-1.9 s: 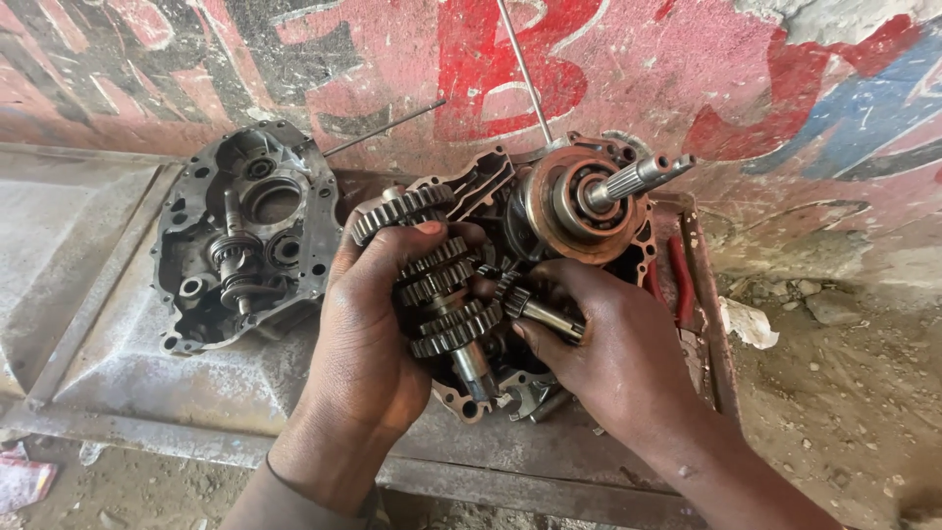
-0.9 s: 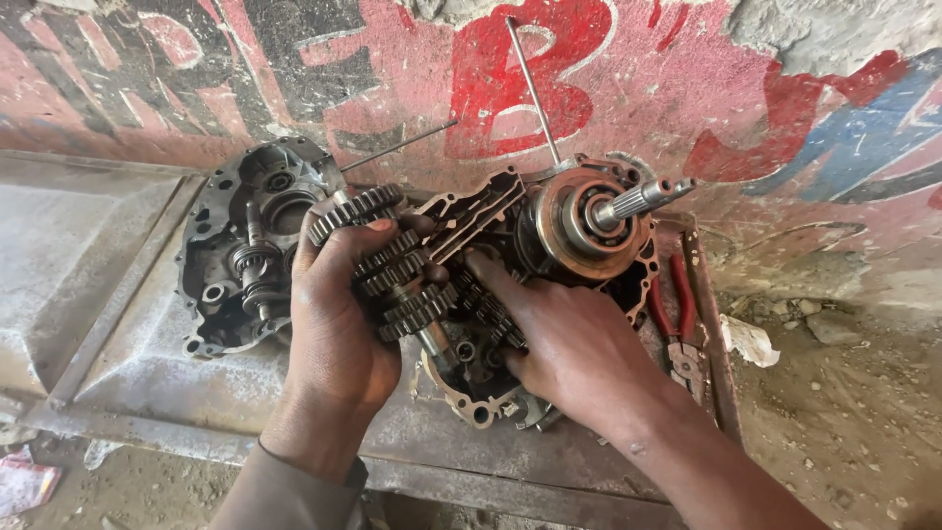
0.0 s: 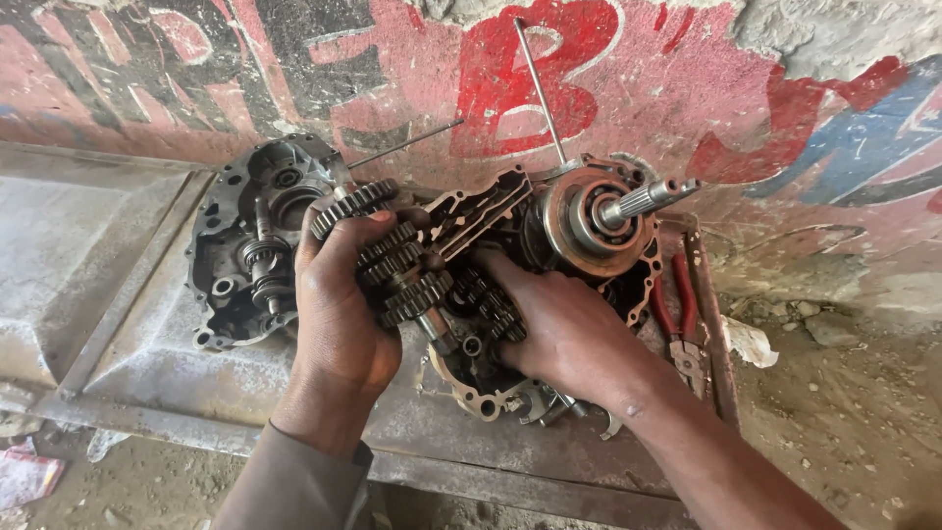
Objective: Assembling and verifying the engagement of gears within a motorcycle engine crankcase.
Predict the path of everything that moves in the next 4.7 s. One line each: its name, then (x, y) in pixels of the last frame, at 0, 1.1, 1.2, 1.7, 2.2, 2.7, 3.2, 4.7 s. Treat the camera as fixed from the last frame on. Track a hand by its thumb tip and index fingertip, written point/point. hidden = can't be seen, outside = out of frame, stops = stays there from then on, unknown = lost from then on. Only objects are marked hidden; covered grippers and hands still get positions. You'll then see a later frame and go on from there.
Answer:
short shaft with large gear cluster: (389, 262) (392, 263) (392, 262) (394, 263) (431, 278) (445, 276) (473, 277) (470, 238)
long shaft with small gear cluster: (500, 315) (504, 297) (503, 290) (504, 293) (494, 269) (522, 274) (532, 268) hidden
left hand: (386, 221)/(365, 213) (386, 219)/(366, 210) (386, 218)/(366, 209) (387, 216)/(368, 209) (443, 232)/(412, 215) (504, 271)/(459, 231) (556, 285)/(481, 237) (557, 232)/(483, 211)
right hand: (509, 357)/(470, 255) (483, 315)/(500, 265) (481, 305)/(500, 267) (487, 267)/(481, 265) (489, 240)/(461, 228) (502, 218)/(479, 246) (525, 221)/(496, 232) (526, 261)/(513, 280)

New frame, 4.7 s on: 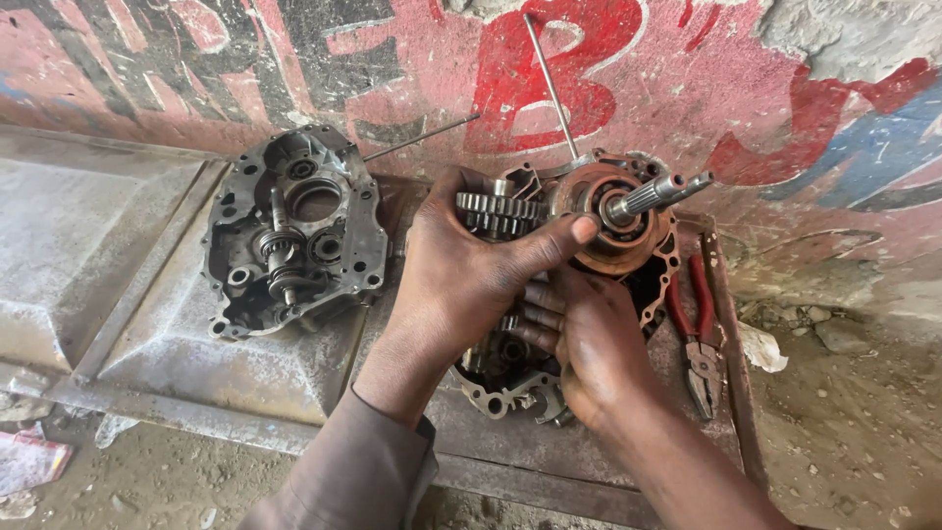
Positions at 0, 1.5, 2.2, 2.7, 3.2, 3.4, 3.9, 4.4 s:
short shaft with large gear cluster: (496, 231) (386, 276) (403, 277) stops
left hand: (587, 227)/(509, 205) (422, 229)/(325, 235) (437, 223)/(338, 229) (439, 222)/(351, 221) (439, 222)/(381, 208) (437, 221)/(389, 208) stops
right hand: (547, 257)/(534, 276) (547, 241)/(544, 195) (541, 232)/(550, 211) (543, 222)/(572, 211) (575, 255)/(549, 196) (549, 215)/(576, 205) (543, 235)/(571, 207) (540, 233)/(567, 211)

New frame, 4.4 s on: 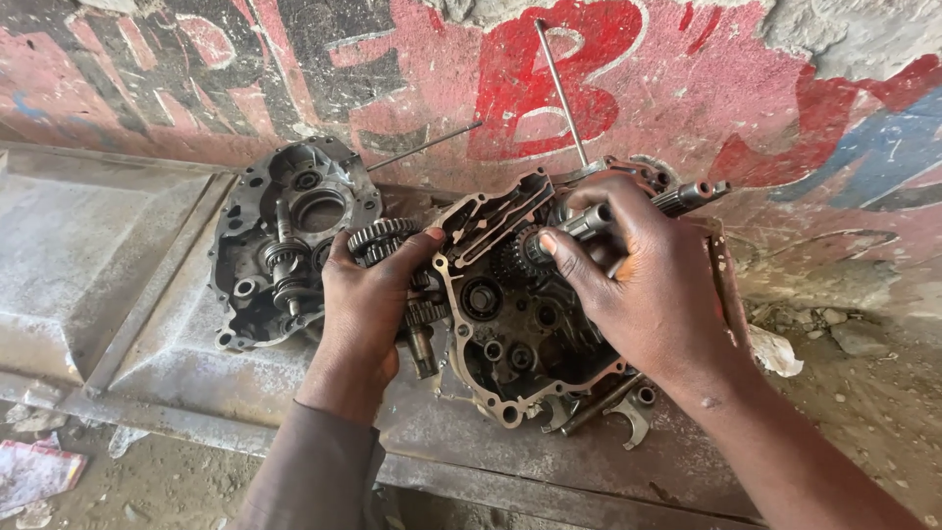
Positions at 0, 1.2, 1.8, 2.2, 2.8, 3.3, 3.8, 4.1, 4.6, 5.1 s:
short shaft with large gear cluster: (412, 284) (413, 284) (416, 283) (413, 282) (416, 284) (414, 283) (449, 270) (640, 358) (728, 292) (721, 290)
left hand: (439, 231)/(391, 214) (441, 228)/(356, 222) (443, 228)/(350, 224) (439, 226)/(394, 212) (443, 229)/(370, 217) (440, 227)/(391, 214) (505, 251)/(452, 228) (666, 401)/(631, 287) (521, 231)/(528, 227) (535, 225)/(534, 249)
right hand: (542, 242)/(569, 220) (606, 245)/(540, 259) (574, 246)/(540, 252) (571, 246)/(540, 259) (573, 252)/(543, 254) (544, 289)/(536, 286) (556, 286)/(494, 279) (683, 266)/(657, 225) (804, 239)/(784, 258) (792, 230)/(741, 223)

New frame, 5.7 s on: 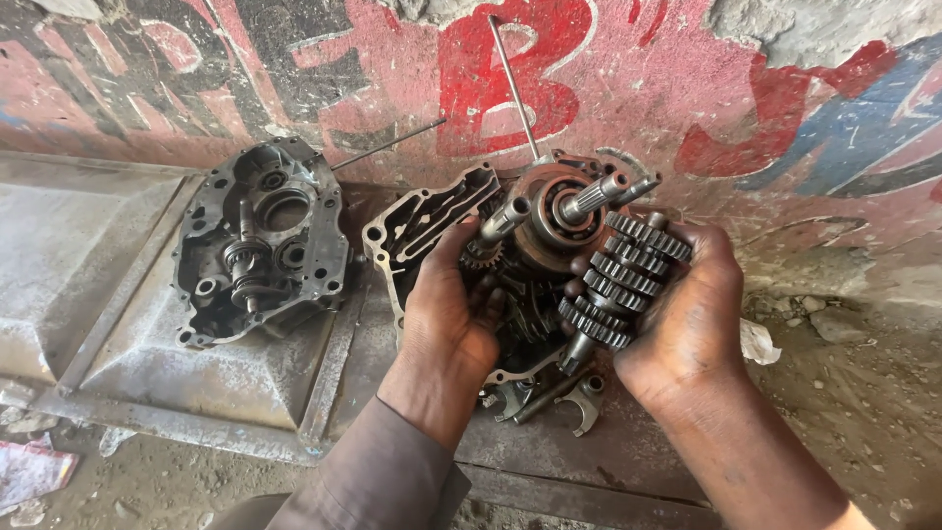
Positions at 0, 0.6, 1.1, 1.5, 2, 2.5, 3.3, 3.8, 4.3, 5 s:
short shaft with large gear cluster: (618, 287) (617, 285) (618, 288) (618, 288) (615, 289) (616, 290) (616, 290) (613, 295) (616, 293) (564, 310)
long shaft with small gear cluster: (483, 247) (482, 246) (482, 247) (482, 248) (483, 247) (480, 251) (474, 268) (403, 260) (407, 274) (391, 278)
left hand: (475, 217)/(469, 237) (477, 221)/(471, 231) (475, 222)/(472, 226) (480, 222)/(472, 224) (478, 215)/(468, 225) (473, 219)/(468, 222) (454, 246)/(459, 243) (416, 181)/(439, 179) (425, 201)/(412, 194) (396, 197)/(388, 186)
right hand: (666, 222)/(632, 217) (662, 221)/(629, 221) (664, 221)/(625, 219) (664, 222)/(620, 219) (662, 226)/(621, 218) (661, 228)/(615, 217) (663, 225)/(616, 219) (658, 230)/(607, 231) (658, 230)/(611, 228) (621, 235)/(564, 242)

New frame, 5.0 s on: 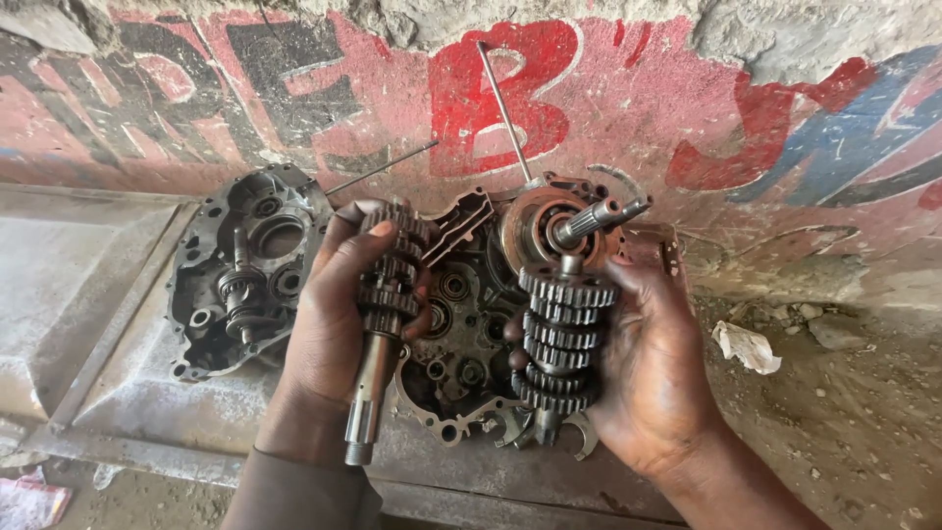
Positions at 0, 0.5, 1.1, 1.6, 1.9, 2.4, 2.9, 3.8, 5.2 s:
short shaft with large gear cluster: (559, 339) (561, 323) (547, 316) (542, 321) (543, 320) (538, 316) (539, 316) (535, 313) (540, 325)
long shaft with small gear cluster: (386, 309) (477, 331) (490, 328) (480, 328) (485, 328) (484, 329) (489, 332) (468, 284) (465, 291)
left hand: (388, 230)/(380, 219) (470, 246)/(476, 242) (469, 253)/(483, 259) (453, 256)/(478, 264) (469, 257)/(477, 261) (474, 251)/(470, 251) (467, 243)/(465, 254) (502, 273)/(464, 248) (500, 281)/(467, 255)
right hand: (613, 262)/(557, 269) (619, 251)/(581, 239) (585, 262)/(549, 252) (582, 278)/(562, 261) (580, 276)/(551, 249) (579, 274)/(543, 252) (578, 275)/(541, 252) (549, 350)/(550, 235) (530, 372)/(554, 244)

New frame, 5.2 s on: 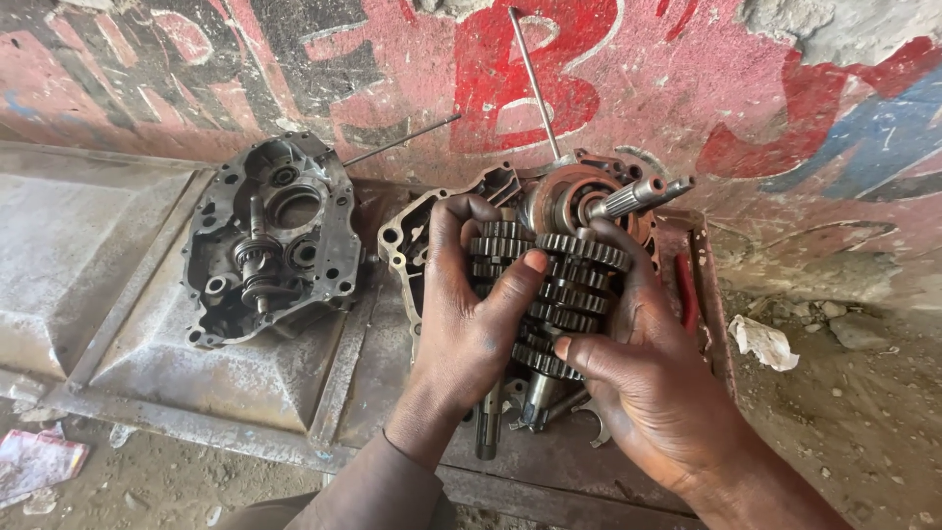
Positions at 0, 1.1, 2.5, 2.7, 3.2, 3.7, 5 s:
short shaft with large gear cluster: (568, 306) (562, 312) (545, 306) (546, 305) (546, 300) (521, 277) (547, 285)
long shaft with small gear cluster: (493, 266) (503, 313) (476, 277) (479, 277) (499, 340) (484, 326) (501, 321)
left hand: (531, 257)/(496, 229) (504, 246)/(497, 231) (533, 257)/(497, 195) (548, 263)/(517, 201) (530, 249)/(504, 224) (491, 229)/(477, 221) (494, 241)/(508, 226)
right hand: (557, 354)/(587, 223) (543, 338)/(610, 212) (547, 344)/(598, 202) (547, 340)/(590, 212) (587, 308)/(573, 214) (542, 337)/(560, 312) (583, 352)/(564, 233)

